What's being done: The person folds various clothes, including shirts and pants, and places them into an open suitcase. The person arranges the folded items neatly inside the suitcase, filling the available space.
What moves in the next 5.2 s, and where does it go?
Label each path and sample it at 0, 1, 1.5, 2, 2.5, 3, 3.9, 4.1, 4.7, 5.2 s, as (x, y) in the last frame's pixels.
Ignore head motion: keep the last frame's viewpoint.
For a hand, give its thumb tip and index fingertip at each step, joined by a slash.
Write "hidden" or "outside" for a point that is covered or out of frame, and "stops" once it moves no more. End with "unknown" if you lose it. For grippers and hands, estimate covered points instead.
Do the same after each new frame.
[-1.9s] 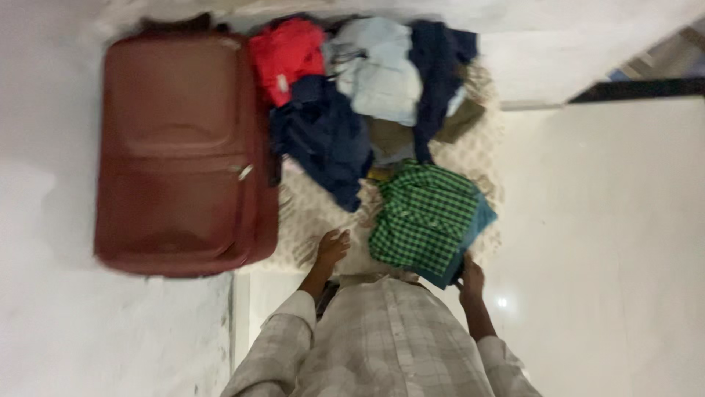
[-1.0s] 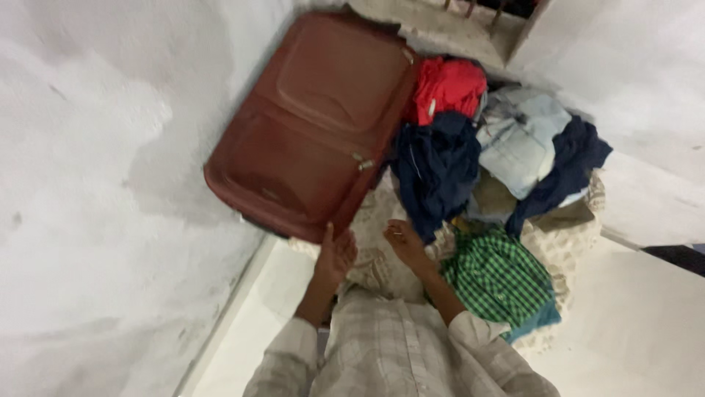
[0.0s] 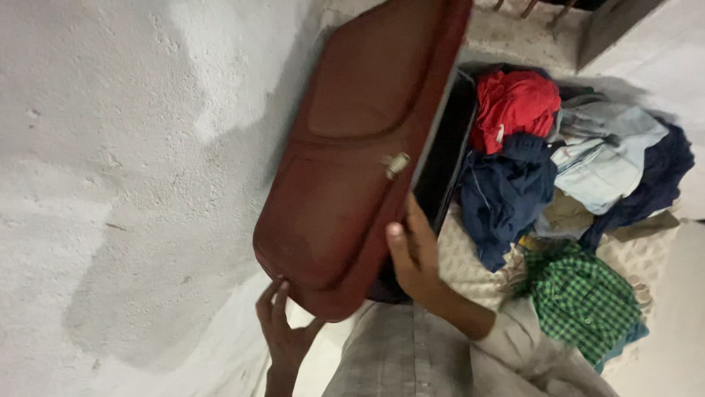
maroon suitcase: (363, 160) (320, 147) (309, 153) (320, 163) (314, 158) (298, 147) (295, 150) (293, 150) (291, 158) (291, 158)
left hand: (320, 307)/(283, 286) (126, 235)/(155, 263) (118, 240)/(147, 264) (138, 278)/(136, 275) (114, 268)/(97, 270) (160, 231)/(175, 230) (176, 241)/(203, 246) (181, 244)/(194, 240) (257, 246)/(226, 243) (310, 215)/(283, 199)
right hand: (396, 228)/(402, 191) (409, 212)/(436, 191) (431, 207)/(442, 184) (423, 216)/(446, 192) (423, 234)/(447, 206) (388, 248)/(405, 219) (394, 250)/(405, 228) (397, 256)/(407, 229) (408, 238)/(414, 219) (348, 246)/(361, 219)

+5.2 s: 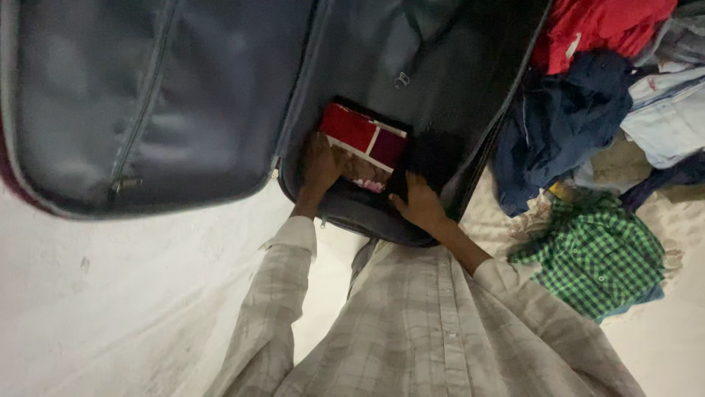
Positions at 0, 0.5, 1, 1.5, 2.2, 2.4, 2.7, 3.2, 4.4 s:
folded red patchwork cloth: (361, 147) (360, 153) (364, 153) (358, 170) (357, 164) (356, 166) (357, 174) (410, 209) (561, 275)
left hand: (349, 152)/(321, 130) (352, 147)/(333, 130) (351, 154)/(318, 126) (322, 161)/(318, 160) (339, 163)/(320, 153) (336, 164)/(317, 154) (339, 169)/(335, 162) (388, 211)/(382, 179) (491, 250)/(480, 229)
right hand: (389, 196)/(407, 167) (380, 179)/(381, 190) (385, 189)/(387, 206) (375, 202)/(390, 216) (379, 199)/(399, 209) (380, 196)/(401, 204) (382, 191)/(404, 187) (421, 176)/(407, 169) (535, 263)/(541, 249)

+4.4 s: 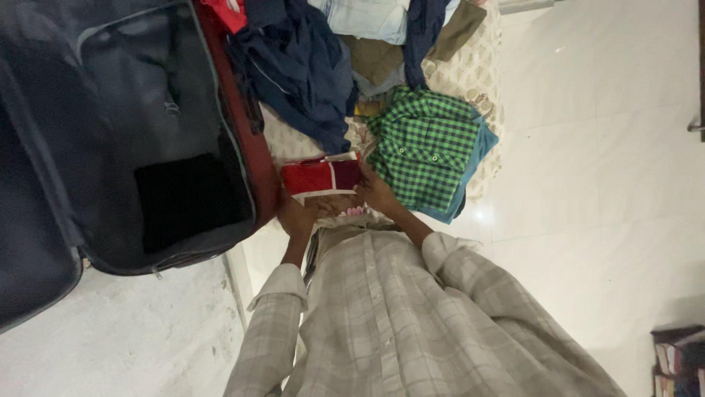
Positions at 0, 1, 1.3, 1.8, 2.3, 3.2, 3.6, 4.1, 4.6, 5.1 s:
green checked shirt: (427, 149) (420, 155) (419, 155) (433, 164) (432, 175) (428, 162) (434, 163) (433, 167) (417, 161) (302, 146)
left hand: (311, 201)/(290, 191) (399, 153)/(378, 144) (398, 152)/(385, 145) (414, 176)/(409, 135) (395, 190)/(398, 170) (406, 141)/(386, 127) (419, 153)/(400, 134) (405, 170)/(419, 145) (384, 170)/(372, 157) (246, 186)/(242, 171)
right hand: (354, 186)/(353, 171) (452, 162)/(470, 160) (450, 166)/(457, 165) (471, 189)/(498, 153) (476, 202)/(485, 185) (468, 152)/(478, 149) (468, 159)/(473, 162) (463, 168)/(462, 163) (443, 157)/(445, 146) (335, 123)/(326, 98)

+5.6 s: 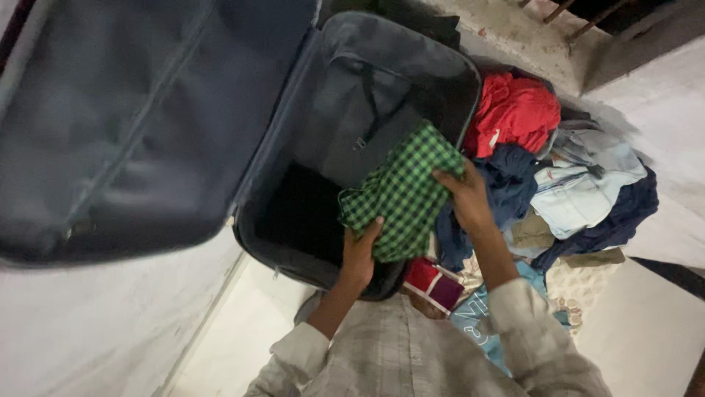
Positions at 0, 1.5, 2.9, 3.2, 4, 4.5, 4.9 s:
green checked shirt: (402, 193) (416, 137) (410, 145) stops
teal T-shirt with 75 print: (490, 320) (490, 320) (490, 320) (490, 320) (500, 318) (520, 331) (516, 337)
left hand: (381, 223)/(363, 205) (393, 181)/(373, 178) (461, 303)/(465, 292) (453, 316)/(447, 315) (489, 327)/(479, 323) (527, 348)/(519, 327) (540, 359)/(532, 339)
right hand: (438, 175)/(444, 158) (397, 137)/(411, 121) (518, 365)/(529, 370) (493, 383)/(511, 391) (518, 396)/(517, 393) outside/(513, 395) (515, 360)/(503, 345)

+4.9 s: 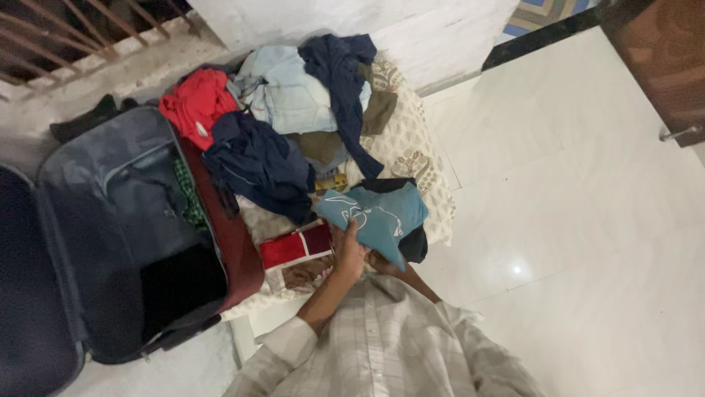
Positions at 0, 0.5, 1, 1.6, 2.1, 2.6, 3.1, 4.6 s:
teal T-shirt with 75 print: (377, 218) (333, 239) (257, 261) (129, 259) (120, 238) (132, 230) (137, 228) (130, 231)
left hand: (353, 221)/(351, 213) (270, 265)/(277, 254) (153, 310)/(174, 294) (48, 283)/(72, 278) (62, 247)/(53, 236) (120, 256)/(110, 260) (86, 260)/(74, 254) (121, 227)/(105, 221)
right hand: (375, 235)/(362, 235) (353, 220)/(341, 217) (310, 210)/(291, 210) (163, 210)/(144, 222) (137, 198)/(130, 210) (143, 222)/(168, 221) (190, 237)/(206, 235) (150, 214)/(145, 191)

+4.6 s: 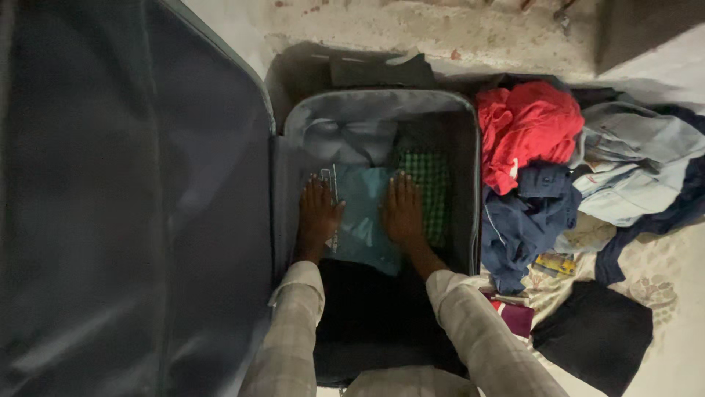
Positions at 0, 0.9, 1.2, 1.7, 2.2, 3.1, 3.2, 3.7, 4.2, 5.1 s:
folded black garment: (595, 335) (595, 335) (595, 335) (562, 322) (565, 309) (559, 302) (559, 301) (573, 301) (587, 322) (614, 367)
left hand: (344, 200)/(325, 179) (462, 284)/(455, 261) (532, 326)/(525, 309) outside/(563, 368) (539, 323)/(530, 342) (528, 315)/(522, 320) (533, 314)/(527, 318) (561, 315)/(546, 298) (587, 331)/(565, 305) outside/(565, 350)
right hand: (381, 204)/(394, 180) (493, 326)/(499, 298) (580, 339)/(596, 330) (573, 344)/(595, 345) (586, 334)/(572, 330) (568, 360)/(559, 346) (577, 345)/(562, 341) (590, 339)/(580, 337) (575, 358)/(557, 348) (645, 339)/(601, 319)

